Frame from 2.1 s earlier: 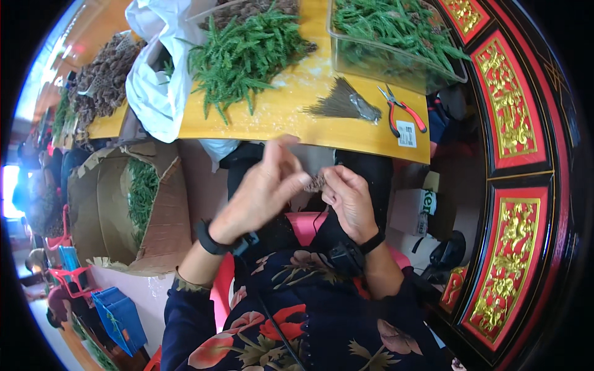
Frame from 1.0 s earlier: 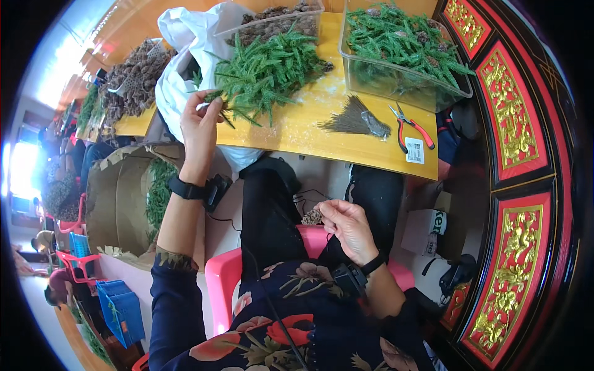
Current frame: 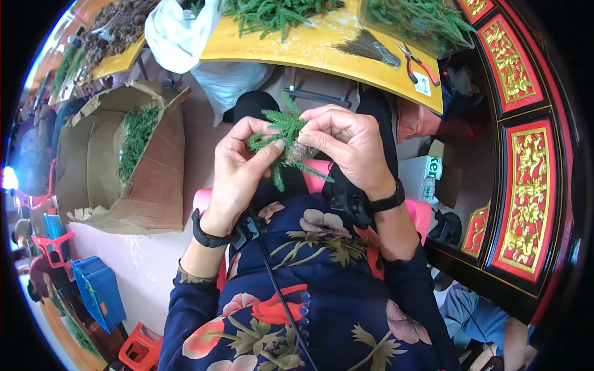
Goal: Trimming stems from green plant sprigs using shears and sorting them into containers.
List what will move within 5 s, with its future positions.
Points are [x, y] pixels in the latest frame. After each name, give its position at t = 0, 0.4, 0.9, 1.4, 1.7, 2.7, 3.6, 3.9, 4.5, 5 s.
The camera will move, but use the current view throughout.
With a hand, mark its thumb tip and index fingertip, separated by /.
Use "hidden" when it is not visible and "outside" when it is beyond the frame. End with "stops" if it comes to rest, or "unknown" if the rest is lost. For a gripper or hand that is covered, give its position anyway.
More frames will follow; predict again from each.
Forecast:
small frosted pine cone: [297, 153] [284, 176] [286, 166] [290, 160] [290, 157] [258, 160] [256, 159] [255, 159] [256, 171] [250, 171]
green fir sprig: [283, 139] [277, 160] [262, 142] [272, 135] [271, 145] [251, 137] [254, 132] [250, 133] [258, 151] [258, 154]
left hand: [278, 139]/[279, 132] [272, 158]/[274, 153] [257, 148]/[254, 143] [256, 140]/[264, 141] [253, 142]/[260, 146] [231, 147]/[240, 147] [254, 157]/[251, 151] [247, 153]/[245, 147] [249, 157]/[251, 151] [245, 156]/[249, 153]
right hand: [305, 140]/[303, 137] [297, 163]/[296, 160] [296, 145]/[295, 149] [289, 140]/[292, 139] [290, 136]/[292, 137] [252, 165]/[256, 151] [262, 166]/[257, 162] [266, 166]/[264, 152] [266, 143]/[265, 143] [262, 158]/[264, 153]

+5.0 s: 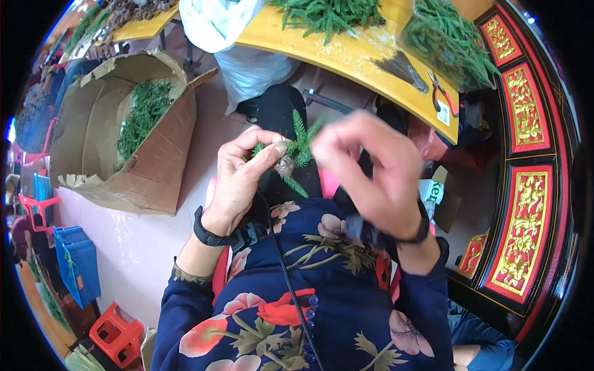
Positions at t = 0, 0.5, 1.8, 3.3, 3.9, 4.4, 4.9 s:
small frosted pine cone: [285, 166] [273, 159] [288, 183] hidden hidden [288, 168] [299, 153]
green fir sprig: [297, 150] [283, 140] [295, 179] [293, 178] [299, 185] [304, 161] [313, 148]
left hand: [283, 150]/[287, 147] [268, 142]/[273, 139] [289, 162]/[293, 162] [291, 172]/[288, 168] [301, 179]/[298, 171] [297, 152]/[296, 144] [311, 134]/[311, 128]

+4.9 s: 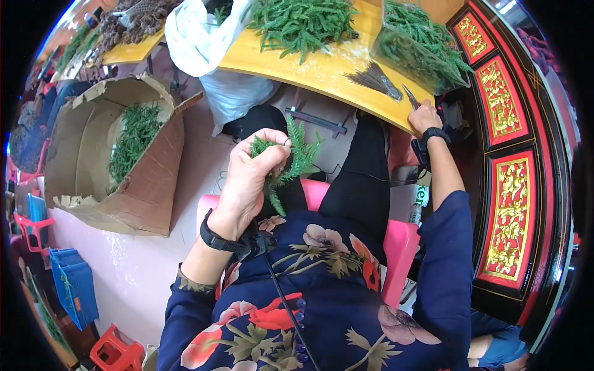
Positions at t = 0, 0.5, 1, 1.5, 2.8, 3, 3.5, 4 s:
green fir sprig: [290, 162] [284, 158] [280, 151] [282, 152] [289, 170] [284, 162] [284, 154] [284, 150]
red and black pliers: [416, 106] [331, 156] [316, 152] [317, 151] [331, 145] [330, 146] [324, 154] [321, 142]
left hand: [286, 150]/[286, 144] [285, 146]/[286, 141] [276, 145]/[275, 138] [275, 146]/[277, 139] [289, 152]/[294, 146] [283, 146]/[289, 139] [284, 145]/[287, 140] [280, 138]/[284, 131]
right hand: [412, 107]/[424, 108] [340, 162]/[346, 150] [329, 167]/[335, 150] [326, 163]/[333, 152] [338, 159]/[342, 145] [333, 163]/[339, 154] [329, 168]/[339, 159] [332, 154]/[344, 147]

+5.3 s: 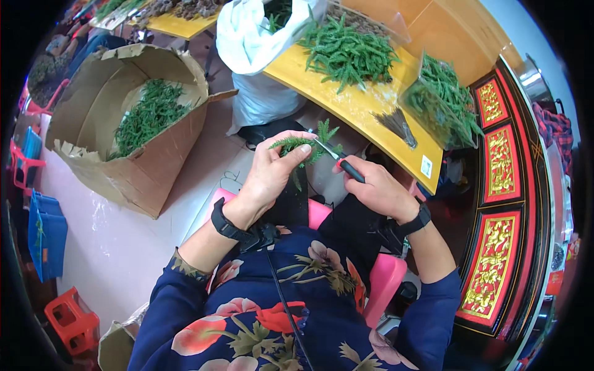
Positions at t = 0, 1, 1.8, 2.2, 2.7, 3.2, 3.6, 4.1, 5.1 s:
green fir sprig: [309, 148] [316, 150] [332, 149] [424, 78] hidden hidden hidden hidden hidden
red and black pliers: [341, 161] [342, 162] [357, 161] [442, 110] [471, 125] [427, 151] [426, 146] [427, 152] [427, 152]
left hand: [311, 147]/[316, 138] [314, 152]/[319, 143] [326, 161]/[325, 147] [306, 165]/[305, 141] [308, 167]/[306, 141] [314, 179]/[314, 157] [315, 181]/[317, 159] [342, 168]/[343, 146] [358, 70]/[366, 56]
right hand: [350, 181]/[342, 171] [347, 181]/[345, 177] [356, 174]/[357, 170] [432, 121]/[431, 125] [462, 120]/[460, 122] [418, 152]/[431, 154] [422, 148]/[430, 147] [384, 184]/[390, 179] [373, 184]/[379, 177]

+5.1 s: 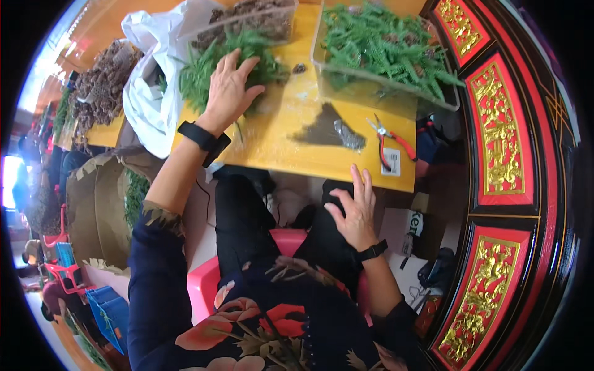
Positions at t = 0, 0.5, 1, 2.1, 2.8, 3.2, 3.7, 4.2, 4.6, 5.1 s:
small handful of brown pine cones: hidden hidden hidden hidden hidden hidden hidden hidden [257, 32] [270, 20]
left hand: [256, 88]/[254, 65] [215, 282]/[211, 266] [212, 267]/[211, 265] [209, 275]/[211, 272] [198, 121]/[185, 113] [205, 113]/[193, 118] [209, 116]/[192, 119] stops
right hand: [330, 206]/[336, 196] [368, 252]/[375, 247] [377, 268]/[381, 271] [371, 279]/[375, 278] [294, 118]/[297, 88] [231, 1]/outside [251, 27]/[268, 7] [265, 49]/[253, 22] [267, 47]/[252, 30] [265, 30]/[258, 23]

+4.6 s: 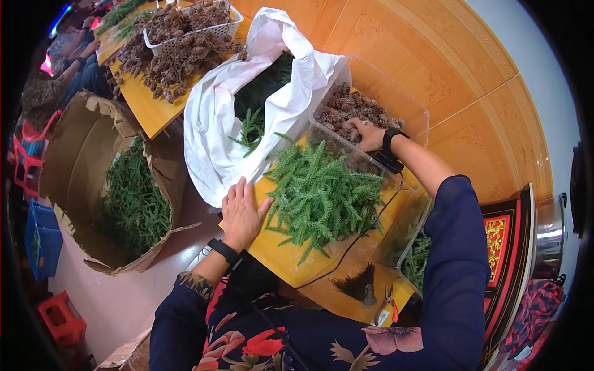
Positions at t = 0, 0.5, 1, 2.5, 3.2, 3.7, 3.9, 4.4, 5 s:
small handful of brown pine cones: [353, 130] [371, 130] [392, 134] [374, 233] [374, 233] [374, 233] [374, 233] [374, 233] hidden
handful of brown pine cones: hidden hidden hidden hidden [337, 116] [336, 123] [343, 125] [411, 126] [364, 234]
left hand: [269, 201]/[248, 182] [269, 199]/[249, 183] [270, 197]/[250, 182] [268, 195]/[249, 185] [272, 199]/[252, 185] [270, 200]/[250, 185] [269, 199]/[249, 185] [269, 195]/[250, 183] [267, 188]/[248, 179]
right hand: [353, 160]/[350, 124] [363, 141]/[361, 126] [381, 138]/[382, 124] [383, 194]/[381, 191] [332, 143]/[330, 106] [335, 145]/[326, 124] [343, 144]/[335, 131] [392, 144]/[391, 130] [351, 229]/[361, 217]

